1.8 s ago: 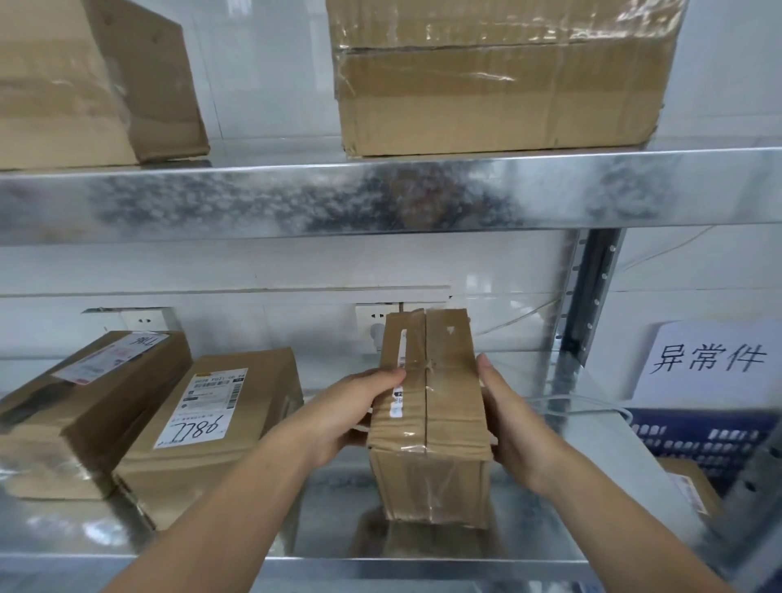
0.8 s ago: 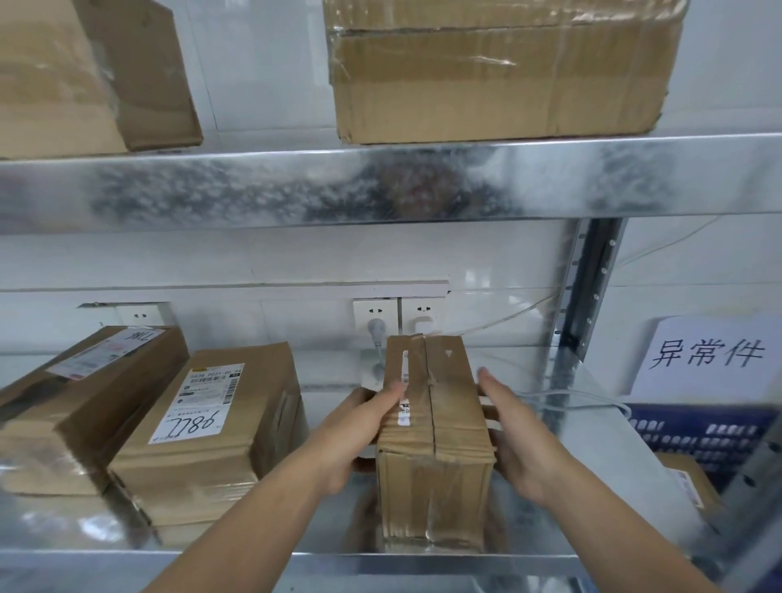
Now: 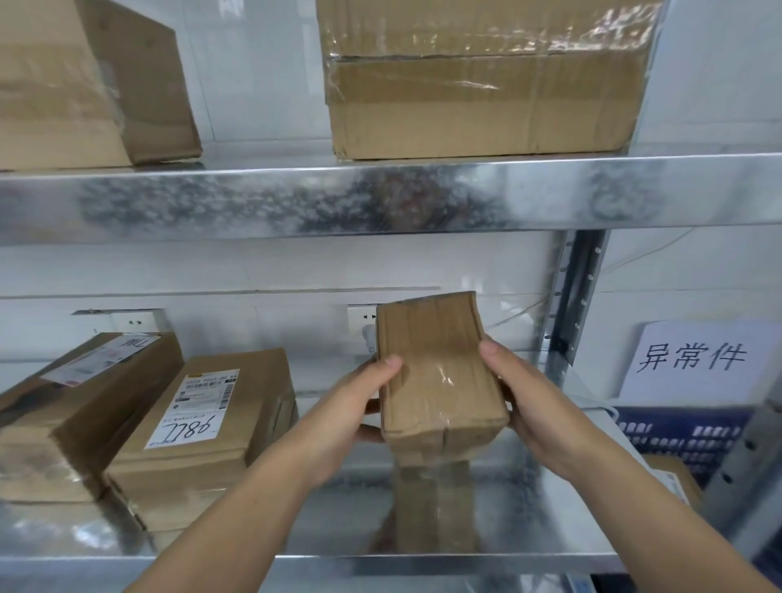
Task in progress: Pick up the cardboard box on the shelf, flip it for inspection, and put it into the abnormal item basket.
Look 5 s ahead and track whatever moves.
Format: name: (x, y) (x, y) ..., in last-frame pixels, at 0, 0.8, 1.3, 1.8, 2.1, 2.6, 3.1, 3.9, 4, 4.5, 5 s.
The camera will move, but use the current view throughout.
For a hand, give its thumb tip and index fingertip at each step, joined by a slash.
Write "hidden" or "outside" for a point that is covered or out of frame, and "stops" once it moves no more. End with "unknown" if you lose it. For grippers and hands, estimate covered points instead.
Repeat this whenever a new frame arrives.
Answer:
small taped cardboard box with a peeling shipping label: (440, 377) (431, 419) (440, 418) (451, 416) (450, 422) (435, 435) (433, 437) (439, 403) (436, 419) (435, 434) (439, 389)
left hand: (407, 361)/(416, 365) (409, 371)/(416, 398) (388, 345)/(409, 384) (377, 404)/(387, 412) (388, 390)/(389, 380) (386, 414)/(384, 399) (386, 418)/(382, 397) (389, 379)/(384, 390) (382, 375)/(388, 400) (378, 403)/(380, 414) (376, 376)/(379, 385)
right hand: (477, 339)/(462, 327) (443, 368)/(442, 366) (456, 369)/(453, 366) (528, 396)/(510, 377) (497, 376)/(484, 391) (455, 410)/(463, 413) (455, 415)/(461, 415) (505, 377)/(488, 383) (492, 377)/(481, 388) (479, 398)/(471, 409) (531, 318)/(485, 353)

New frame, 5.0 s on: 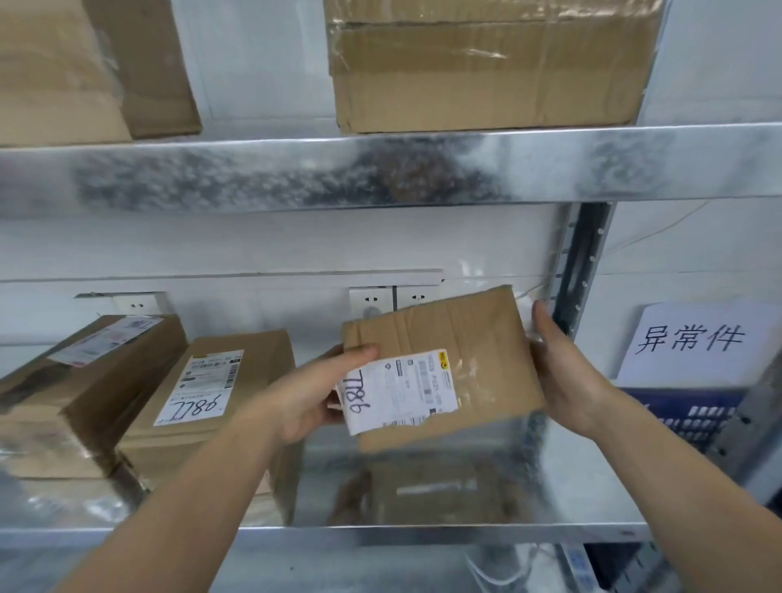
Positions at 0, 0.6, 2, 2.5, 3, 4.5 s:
small taped cardboard box with a peeling shipping label: (441, 367) (464, 397) (456, 392) hidden hidden outside
left hand: (379, 354)/(382, 363) (386, 368)/(388, 391) (385, 374)/(421, 377) unknown
right hand: (533, 297)/(487, 333) (542, 352)/(523, 364) (526, 370)/(479, 386) unknown

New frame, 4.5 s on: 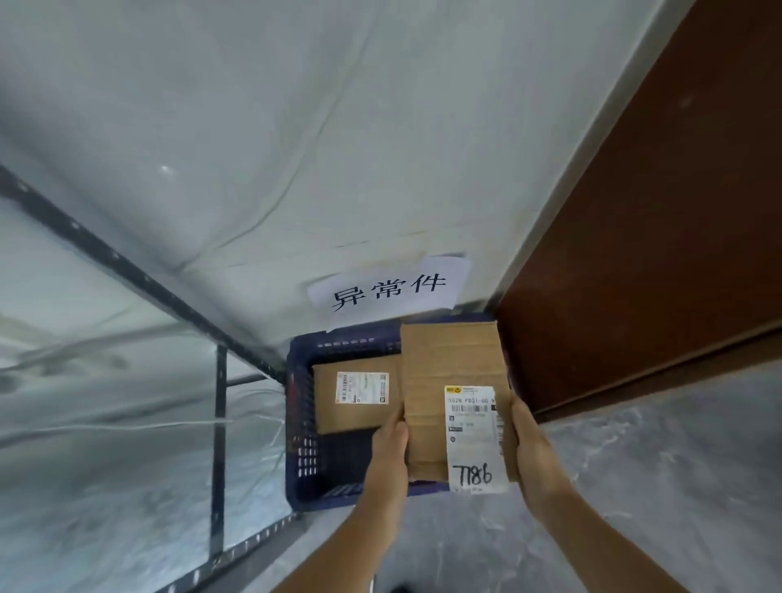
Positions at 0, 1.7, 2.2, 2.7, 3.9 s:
small taped cardboard box with a peeling shipping label: (457, 401) hidden hidden hidden (436, 388)

